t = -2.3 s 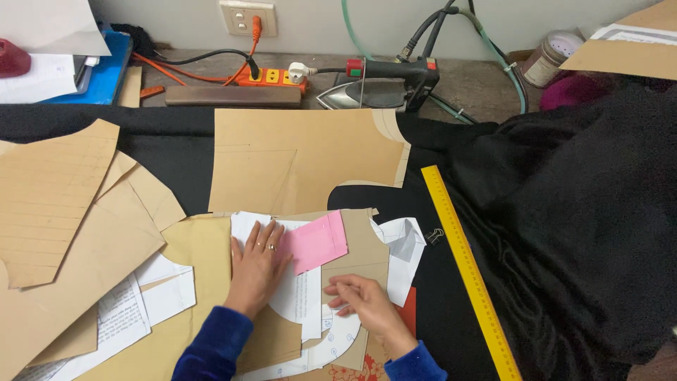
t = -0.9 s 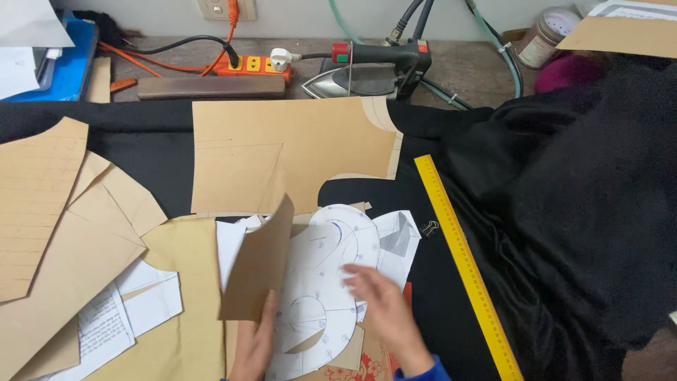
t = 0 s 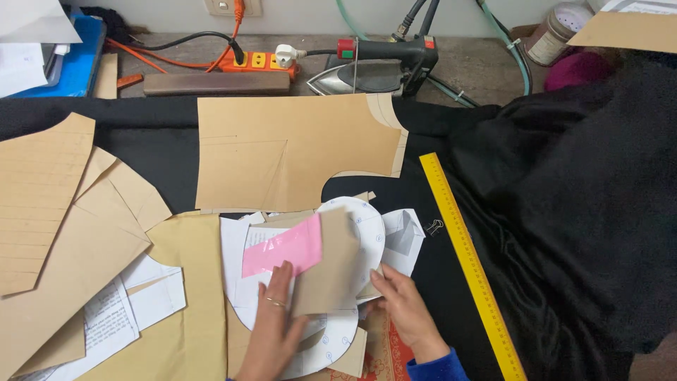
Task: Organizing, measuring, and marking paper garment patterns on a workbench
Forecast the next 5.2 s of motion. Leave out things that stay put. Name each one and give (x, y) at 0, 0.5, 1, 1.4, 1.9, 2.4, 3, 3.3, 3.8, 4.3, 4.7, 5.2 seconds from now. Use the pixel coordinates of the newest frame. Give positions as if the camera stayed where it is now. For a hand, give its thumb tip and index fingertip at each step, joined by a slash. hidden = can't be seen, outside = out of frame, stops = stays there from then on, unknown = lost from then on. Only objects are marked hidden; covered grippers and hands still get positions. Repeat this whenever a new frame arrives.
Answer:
pink curved pattern piece: (280, 248) (280, 249) (255, 247) stops
left hand: (310, 315)/(290, 266) (293, 346)/(304, 295) (246, 319)/(242, 295) (246, 320)/(245, 295) (253, 322)/(253, 298) (256, 323)/(260, 297) (270, 353)/(273, 305) (257, 333)/(258, 304) (256, 331)/(259, 303) (255, 330)/(258, 305) (258, 331)/(260, 305) (257, 331)/(264, 306)
right hand: (373, 273)/(366, 260) (376, 274)/(359, 263) (377, 280)/(366, 267) (376, 287)/(373, 267) (382, 284)/(379, 260) (363, 282)/(360, 265) (291, 361)/(283, 295) (326, 324)/(312, 309) (424, 278)/(420, 267) (409, 275)/(403, 264) (418, 267)/(417, 256) (414, 255)/(403, 249)

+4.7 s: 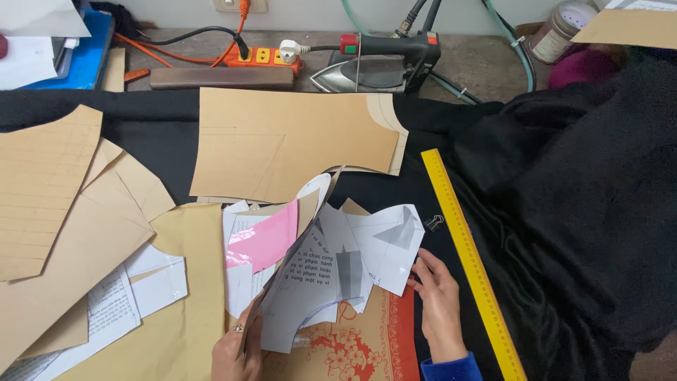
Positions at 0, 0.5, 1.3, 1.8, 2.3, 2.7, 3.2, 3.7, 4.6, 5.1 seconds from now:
stack of white and brown paper pattern pieces: (312, 267) (314, 266) (297, 264) (308, 263) (315, 274) (316, 271) (315, 268) (312, 267) (386, 277) (372, 275)
pink curved pattern piece: (261, 240) (263, 240) (264, 241) (264, 240) (268, 240) (266, 240) (266, 239) (266, 237) (345, 246) (329, 242)
tan cardboard sleeve pattern: hidden hidden hidden hidden hidden hidden hidden (221, 326) (236, 311) (240, 320)
white paper bodice pattern with handwriting: hidden hidden hidden hidden hidden hidden hidden (230, 276) (274, 267) (264, 266)
large yellow envelope: (186, 307) (186, 307) (186, 307) (186, 307) (186, 307) (186, 307) (163, 324) (134, 331) (140, 331) (145, 334)
left hand: (260, 321)/(262, 295) (258, 320)/(266, 296) (258, 321)/(260, 302) (262, 327)/(268, 297) (291, 348)/(278, 305) (238, 321)/(239, 291) (222, 320)/(226, 288) (187, 326)/(182, 284) (191, 330)/(190, 283) (212, 331)/(212, 299)
right hand: (419, 260)/(418, 250) (415, 249)/(405, 243) (349, 336)/(319, 250) (329, 326)/(318, 284) (369, 277)/(334, 269) (332, 282)/(331, 266) (324, 290)/(328, 270) (328, 289)/(329, 279) (416, 324)/(409, 304) (399, 298)/(400, 283)

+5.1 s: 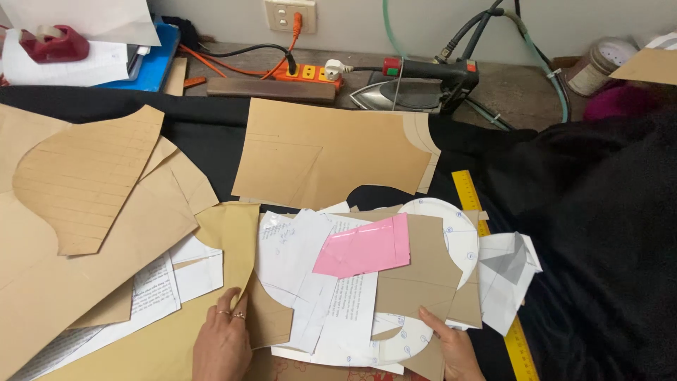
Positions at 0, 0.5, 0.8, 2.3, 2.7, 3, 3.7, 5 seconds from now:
stack of white and brown paper pattern pieces: (397, 286) (392, 283) (396, 281) hidden (499, 291) (506, 286) (468, 274) (425, 271)
pink curved pattern piece: (358, 250) (355, 248) (355, 246) hidden (454, 253) (459, 248) (424, 238) (389, 240)
tan cardboard sleeve pattern: (269, 315) (279, 318) (281, 309) (348, 278) (351, 271) (356, 265) (215, 228) (170, 287)
white paper bodice pattern with handwriting: (294, 267) (295, 266) (298, 266) hidden (401, 219) (406, 214) (334, 272) (318, 287)
left hand: (241, 323)/(243, 293) (278, 347)/(268, 303) (274, 326)/(277, 296) (282, 274)/(269, 242) (293, 269)/(280, 239) (297, 262)/(278, 226) (146, 263)/(140, 263) (102, 336)/(96, 338)

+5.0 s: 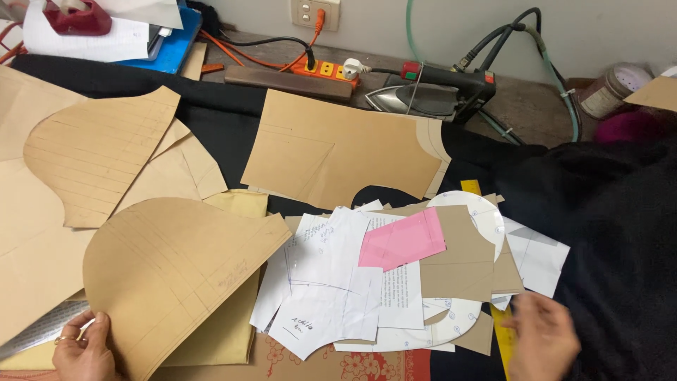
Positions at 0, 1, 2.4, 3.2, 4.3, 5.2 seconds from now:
pink curved pattern piece: (396, 242) (396, 242) (396, 242) (396, 242) (357, 253) (354, 254)
tan cardboard sleeve pattern: (171, 270) (176, 273) (216, 278) (188, 221) (189, 229) (207, 232)
white paper bodice pattern with handwriting: (319, 283) (318, 282) (322, 266) (180, 272) (174, 271) (190, 272)
left hand: (101, 312)/(95, 313) (104, 315)/(97, 314) (162, 313)/(157, 307) (154, 318)/(145, 312) (143, 312)/(132, 311) (158, 310)/(150, 309)
right hand: (523, 295)/(528, 296) (363, 292)/(373, 275) (385, 287)/(388, 280) (355, 291)/(353, 284) (372, 273)/(359, 253) (358, 289)/(349, 272)

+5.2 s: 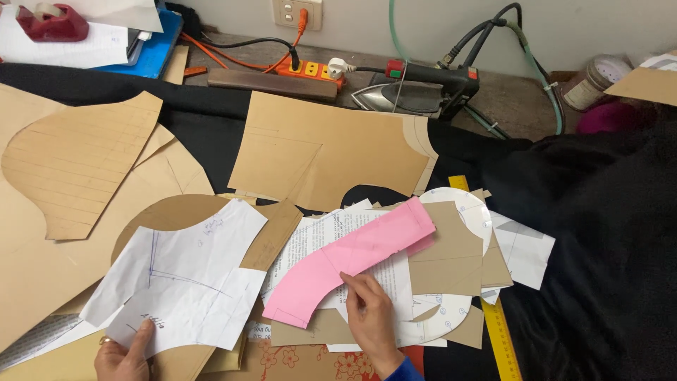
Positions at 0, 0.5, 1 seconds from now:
left hand: (148, 320)/(140, 319) (139, 323)/(132, 328) (161, 329)/(141, 315)
right hand: (349, 289)/(340, 273) (350, 292)/(342, 285) (402, 283)/(396, 275)

